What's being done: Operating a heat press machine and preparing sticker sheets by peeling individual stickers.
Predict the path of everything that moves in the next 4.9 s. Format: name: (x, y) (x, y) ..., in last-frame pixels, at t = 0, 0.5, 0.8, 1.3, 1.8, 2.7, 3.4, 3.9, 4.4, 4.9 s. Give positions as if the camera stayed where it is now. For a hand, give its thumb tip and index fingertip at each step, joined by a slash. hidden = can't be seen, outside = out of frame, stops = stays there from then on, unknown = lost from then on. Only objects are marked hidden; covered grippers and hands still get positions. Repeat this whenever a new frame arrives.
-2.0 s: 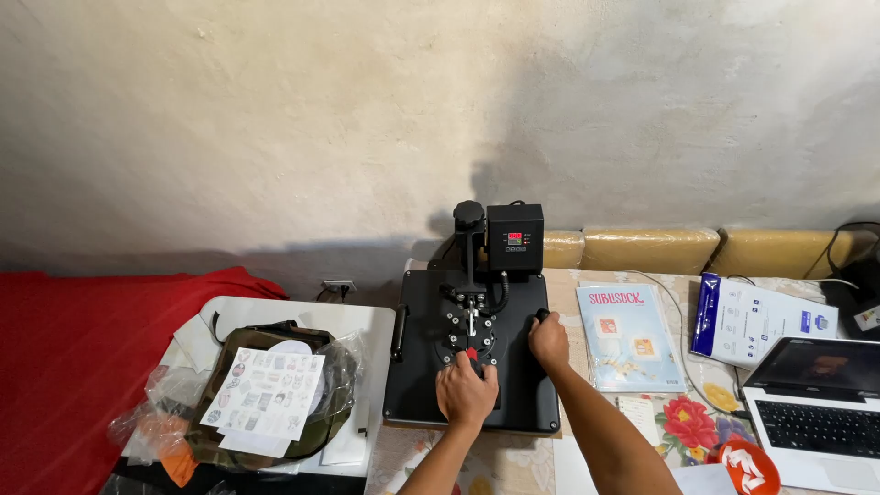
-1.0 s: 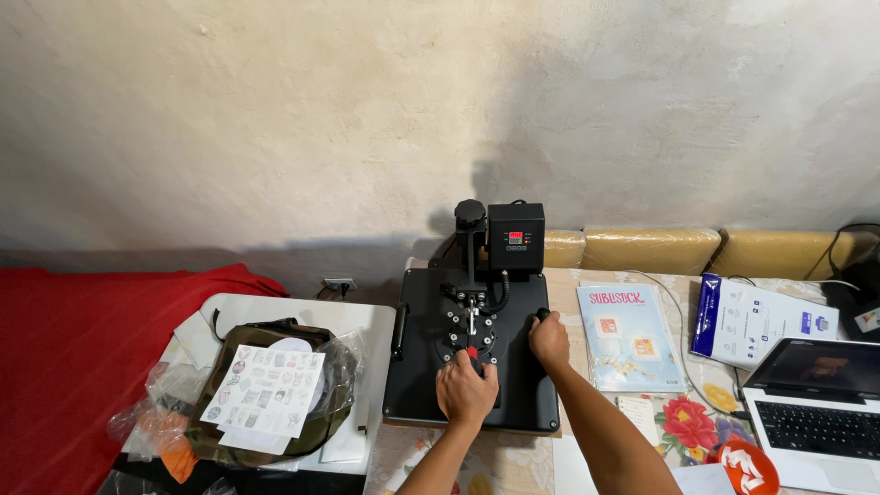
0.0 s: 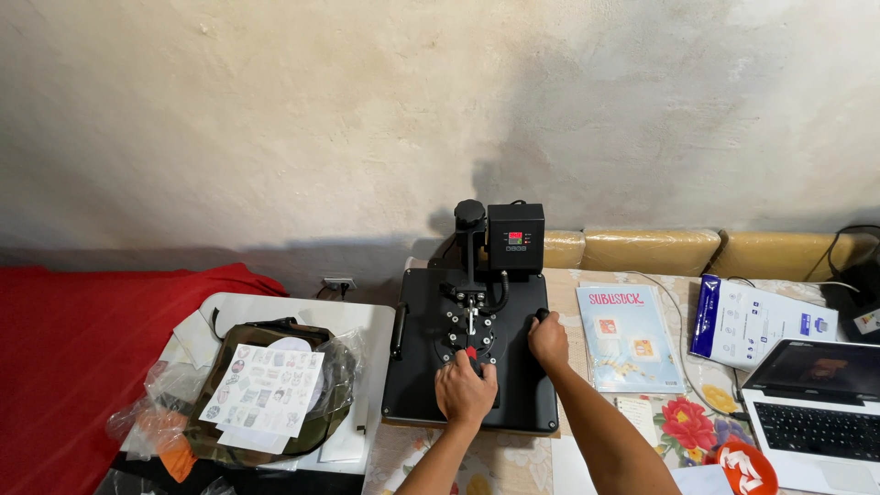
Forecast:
left hand: (482, 364)/(470, 364) (483, 364)/(470, 362) (482, 363)/(469, 365) (482, 364)/(469, 362) (483, 364)/(470, 362) (483, 365)/(470, 362) (483, 364)/(469, 363) (492, 365)/(467, 357) (491, 366)/(477, 359) (514, 277)/(471, 256)
right hand: (535, 317)/(547, 322) (535, 318)/(547, 323) (535, 317)/(547, 322) (536, 318)/(546, 323) (536, 317)/(546, 323) (536, 318)/(547, 323) (536, 318)/(546, 323) (532, 320)/(545, 323) (537, 343)/(548, 330) (536, 345)/(549, 330)

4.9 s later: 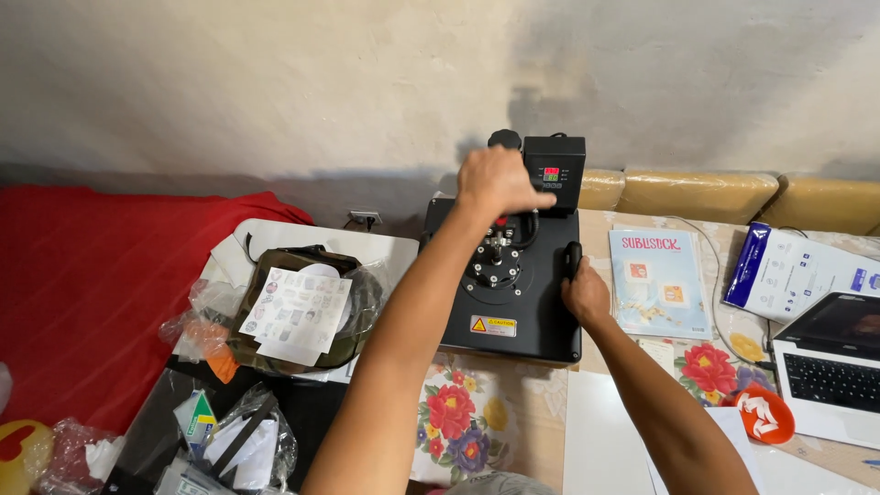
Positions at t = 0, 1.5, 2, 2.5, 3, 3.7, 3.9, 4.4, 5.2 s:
brown Teflon sheet: hidden (522, 362) (504, 370) (499, 400) outside (425, 469) (418, 447) (396, 461) (268, 476)
left hand: (557, 203)/(511, 180) (441, 287)/(434, 281) (496, 427)/(487, 399) (483, 457)/(482, 456) outside outside (340, 487)/(333, 494) (308, 412)/(303, 415) (238, 451)/(233, 452)
right hand: (567, 280)/(582, 266) (592, 383)/(588, 384) (575, 413)/(574, 415) (539, 464)/(542, 457) outside outside outside/(436, 493) (500, 490)/(501, 481) (467, 424)/(468, 419)

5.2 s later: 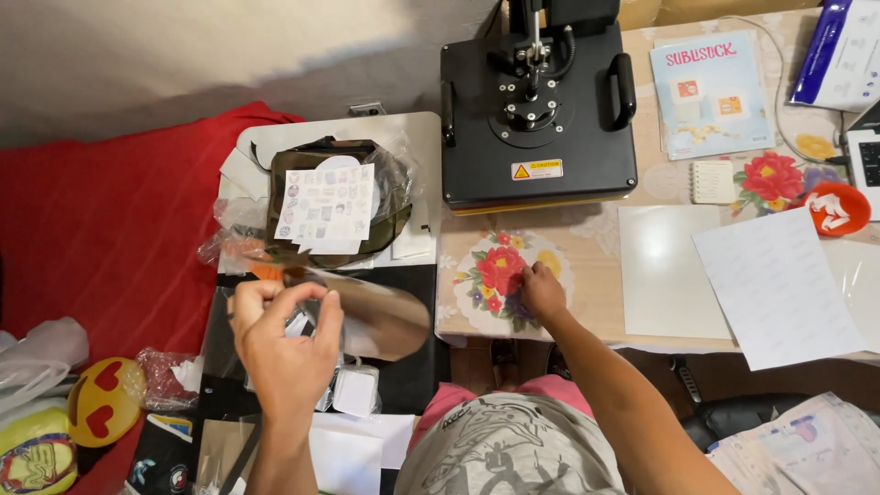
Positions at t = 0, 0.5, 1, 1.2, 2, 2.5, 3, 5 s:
brown Teflon sheet: (364, 313) (528, 285) (505, 272) (509, 319) (508, 310) (514, 280) (513, 268) (514, 268)
left hand: (329, 295)/(324, 295) (480, 262)/(472, 266) (414, 308)/(413, 307) (427, 324)/(424, 322) (436, 296)/(434, 293) (420, 266)/(411, 260) (440, 282)/(422, 265) unknown
right hand: (526, 280)/(525, 277) (605, 322)/(602, 313) (622, 307)/(611, 294) (603, 313)/(601, 314) (574, 335)/(580, 340) (604, 288)/(610, 295) (619, 303)/(617, 300) outside

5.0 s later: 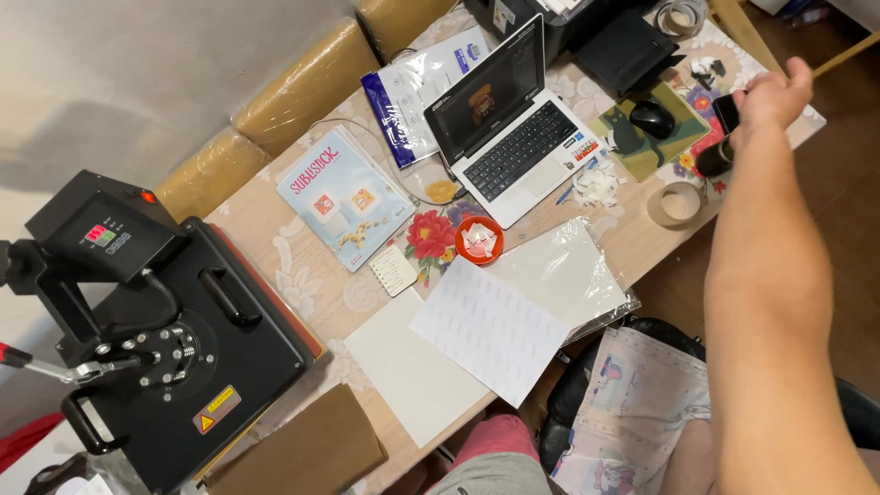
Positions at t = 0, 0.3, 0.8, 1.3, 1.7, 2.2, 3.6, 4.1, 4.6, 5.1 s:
black swing-away heat press: (179, 351) (179, 351) (179, 351) (179, 351) (186, 344) (207, 321) (221, 237) stops
transfer paper with faded circles: hidden hidden hidden hidden hidden hidden (195, 372) (195, 372) (197, 374) (213, 357)
right hand: (761, 87)/(786, 61) (582, 221)/(570, 219) (379, 391)/(377, 387) (287, 411)/(290, 407) (355, 407)/(358, 410) (365, 387)/(369, 383) (314, 430)/(321, 422) (275, 372)/(294, 359) (243, 426)/(249, 409) (238, 421)/(230, 416)

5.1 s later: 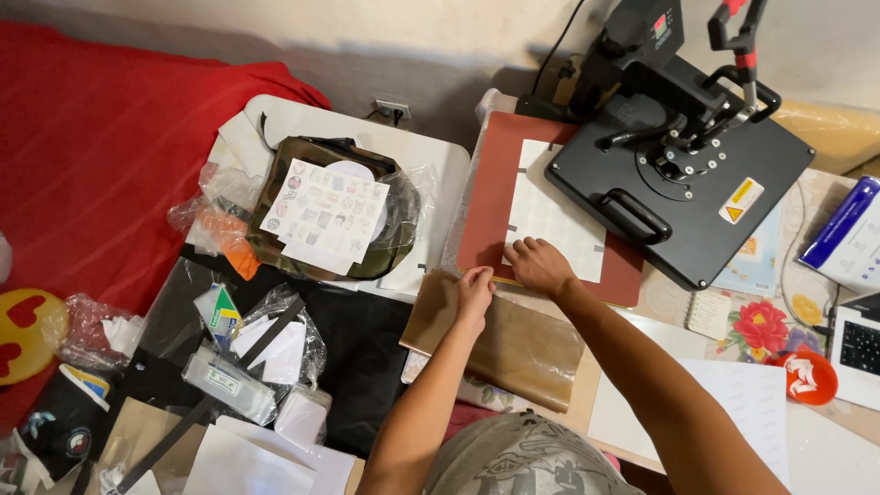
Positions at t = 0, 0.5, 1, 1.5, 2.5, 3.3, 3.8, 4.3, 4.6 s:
transfer paper with faded circles: (555, 213) (553, 212) (539, 239) stops
left hand: (490, 267)/(493, 268) (490, 266)/(492, 267) (483, 311)/(482, 308) (489, 303)/(491, 299) (493, 296)/(496, 295) (491, 297)/(492, 291) (489, 297)/(483, 284) stops
right hand: (515, 266)/(514, 257) (512, 269)/(515, 259) (509, 320)/(512, 312) (493, 299)/(501, 293) (496, 301)/(502, 292) stops

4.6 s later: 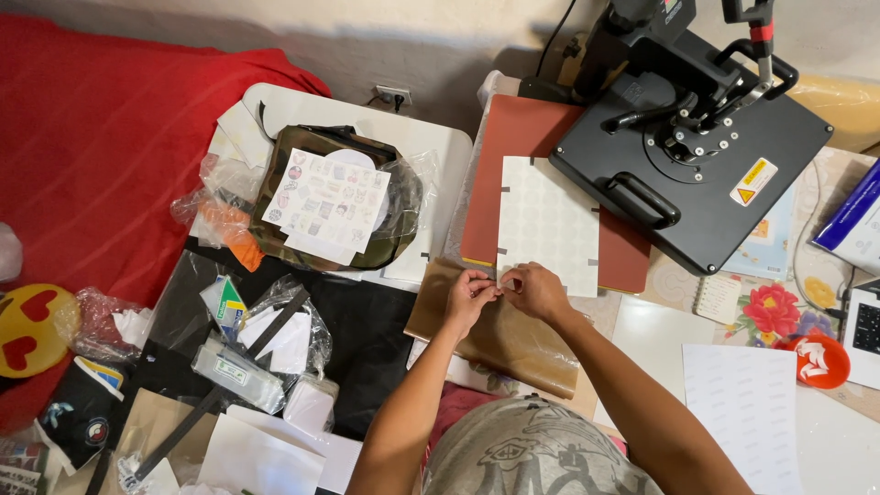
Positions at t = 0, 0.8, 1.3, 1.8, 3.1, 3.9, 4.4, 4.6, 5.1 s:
transfer paper with faded circles: (547, 227) (548, 227) (547, 224) (544, 219) (559, 231) (663, 241) (814, 251) (816, 280) (822, 358)
sheet of round black stickers: hidden hidden (504, 273) (510, 277) (488, 263) (482, 292) (503, 281) (513, 276) (500, 254)
left hand: (495, 289)/(485, 274) (496, 287)/(484, 274) (498, 280)/(496, 280) (488, 288)/(489, 290) (424, 305)/(426, 306) (393, 320)/(393, 325) (387, 324)/(385, 315) (513, 349)/(493, 296) (516, 311)/(516, 302)
right hand: (504, 294)/(503, 285) (504, 285)/(503, 282) (512, 272)/(513, 268) (528, 256)/(529, 254) (632, 200)/(630, 204) (826, 180)/(818, 181) outside unknown

